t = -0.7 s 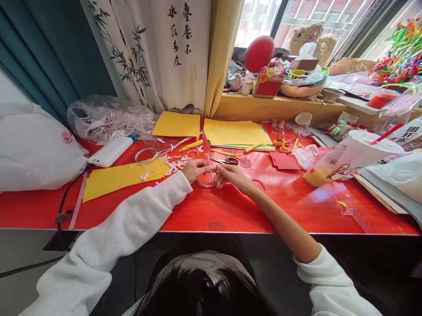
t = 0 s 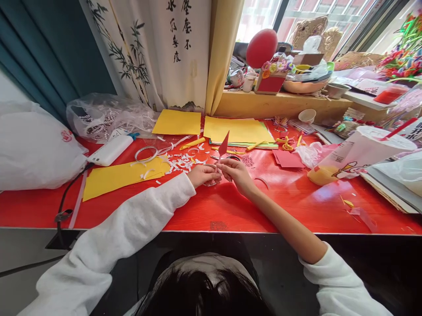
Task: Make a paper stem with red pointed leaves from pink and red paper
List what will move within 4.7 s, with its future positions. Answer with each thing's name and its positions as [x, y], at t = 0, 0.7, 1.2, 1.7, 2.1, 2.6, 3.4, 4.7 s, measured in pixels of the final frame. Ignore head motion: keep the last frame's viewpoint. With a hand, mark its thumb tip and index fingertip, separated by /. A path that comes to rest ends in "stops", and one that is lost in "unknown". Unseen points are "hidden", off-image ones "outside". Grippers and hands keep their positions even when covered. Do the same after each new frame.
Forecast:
red pointed paper leaf on pink stem: [223, 147] [232, 143] [237, 149] [239, 152] [237, 154] [225, 151] [233, 159] [230, 150]
left hand: [225, 176]/[220, 180] [228, 179]/[221, 171] [219, 172]/[221, 167] [220, 169]/[217, 167] [217, 168]/[215, 170] [218, 172]/[216, 171] [218, 165]/[218, 167] [216, 168]/[219, 160]
right hand: [218, 166]/[216, 167] [225, 160]/[224, 164] [225, 161]/[225, 165] [222, 164]/[221, 166] [221, 165]/[220, 168] [219, 167]/[217, 173] [215, 170]/[215, 173] [220, 163]/[217, 169]

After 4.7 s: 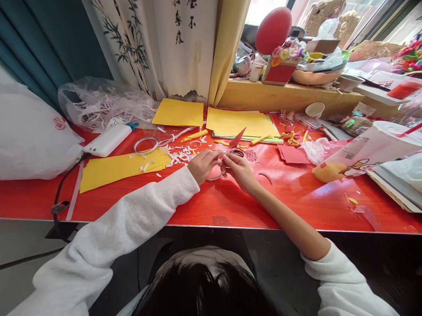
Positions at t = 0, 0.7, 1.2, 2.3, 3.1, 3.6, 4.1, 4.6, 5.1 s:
red pointed paper leaf on pink stem: [235, 142] [230, 142] [233, 141] [231, 142] [222, 140] [219, 142] [215, 147] [211, 144] [209, 143]
left hand: [220, 161]/[224, 153] [220, 162]/[223, 157] [219, 161]/[223, 155] [215, 154]/[221, 150] [222, 163]/[220, 160] [217, 153]/[216, 156] [223, 159]/[218, 164] [222, 156]/[216, 161] [221, 158]/[215, 158]
right hand: [225, 156]/[221, 162] [224, 157]/[219, 159] [223, 157]/[219, 161] [223, 159]/[220, 163] [222, 160]/[214, 159] [222, 162]/[215, 152] [220, 168]/[217, 145] [221, 160]/[220, 160] [218, 162]/[219, 163]

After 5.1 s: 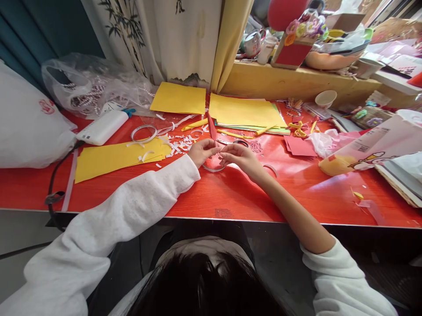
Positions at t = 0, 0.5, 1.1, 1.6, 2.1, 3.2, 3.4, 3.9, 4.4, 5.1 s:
red pointed paper leaf on pink stem: [213, 132] [218, 130] [226, 130] [214, 129] [232, 115] [224, 137] stops
thin roll of white tape: [214, 162] [214, 162] [214, 162] [214, 162] [214, 160] [227, 139] [222, 151] [218, 150] [234, 154] [274, 142]
left hand: [226, 148]/[218, 149] [224, 150]/[219, 150] [226, 151]/[220, 151] [228, 149]/[222, 151] [219, 159]/[217, 154] [220, 147]/[221, 147] [221, 148]/[218, 147] [211, 136]/[213, 142] [222, 154]/[217, 152] [217, 152]/[223, 155]
right hand: [222, 153]/[223, 153] [220, 157]/[222, 157] [219, 158]/[222, 163] [223, 153]/[221, 156] [242, 143]/[238, 146] [223, 157]/[223, 157] [219, 161]/[219, 151] [223, 156]/[213, 150] [224, 155]/[219, 158] [260, 131]/[252, 128]

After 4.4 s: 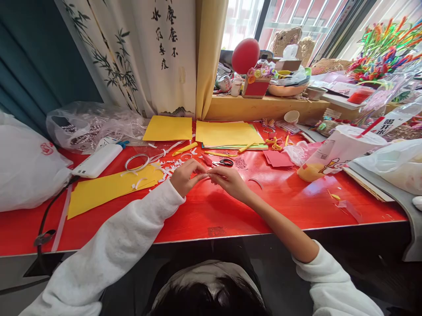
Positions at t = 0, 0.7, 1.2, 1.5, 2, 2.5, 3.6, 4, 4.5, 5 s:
red pointed paper leaf on pink stem: [208, 161] [208, 161] [208, 161] [208, 161] [205, 177] [213, 179] [217, 180] [216, 181] [218, 178] [221, 179]
thin roll of white tape: [214, 175] [245, 162] [260, 170] stops
left hand: [208, 175]/[204, 173] [202, 174]/[207, 176] [204, 171]/[206, 162] [204, 167]/[202, 169] [207, 169]/[209, 165] [206, 168]/[203, 170] [208, 173]/[209, 170] [206, 172]/[212, 168] [202, 170]/[215, 164] [202, 165]/[205, 155]
right hand: [210, 175]/[206, 178] [237, 152]/[231, 150] [247, 162]/[251, 146] [227, 172]/[223, 168] [215, 171]/[211, 172] [214, 171]/[211, 173] [212, 174]/[208, 175] [213, 172]/[209, 174] [216, 169]/[211, 169] [216, 169]/[212, 171]

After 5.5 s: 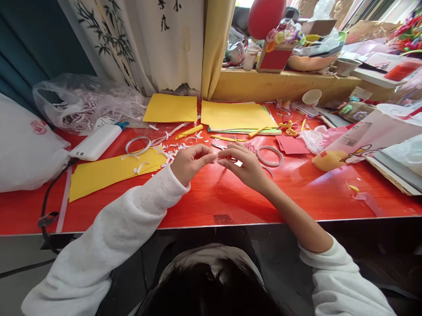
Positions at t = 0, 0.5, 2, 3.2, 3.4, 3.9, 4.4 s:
red pointed paper leaf on pink stem: [225, 167] [225, 168] [227, 159] [230, 160] [230, 160] [226, 158] [243, 143]
left hand: [219, 156]/[214, 159] [223, 159]/[215, 158] [215, 158]/[217, 156] [199, 146]/[195, 150] [212, 159]/[215, 148] [216, 154]/[210, 155] [214, 153]/[215, 157]
right hand: [219, 162]/[218, 161] [218, 164]/[219, 164] [222, 160]/[219, 161] [223, 159]/[219, 159] [223, 159]/[218, 159] [236, 157]/[226, 144] [225, 154]/[219, 150]

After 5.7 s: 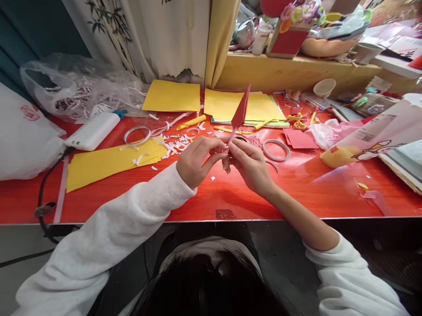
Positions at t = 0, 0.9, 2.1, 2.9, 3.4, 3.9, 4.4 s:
red pointed paper leaf on pink stem: [239, 114] [233, 116] [238, 120] [241, 117] [226, 115] [225, 113] [233, 122]
right hand: [231, 145]/[218, 144] [230, 145]/[222, 158] [230, 144]/[223, 159] [228, 151]/[222, 160] [230, 151]/[220, 160] [234, 146]/[229, 142] [231, 148]/[227, 153]

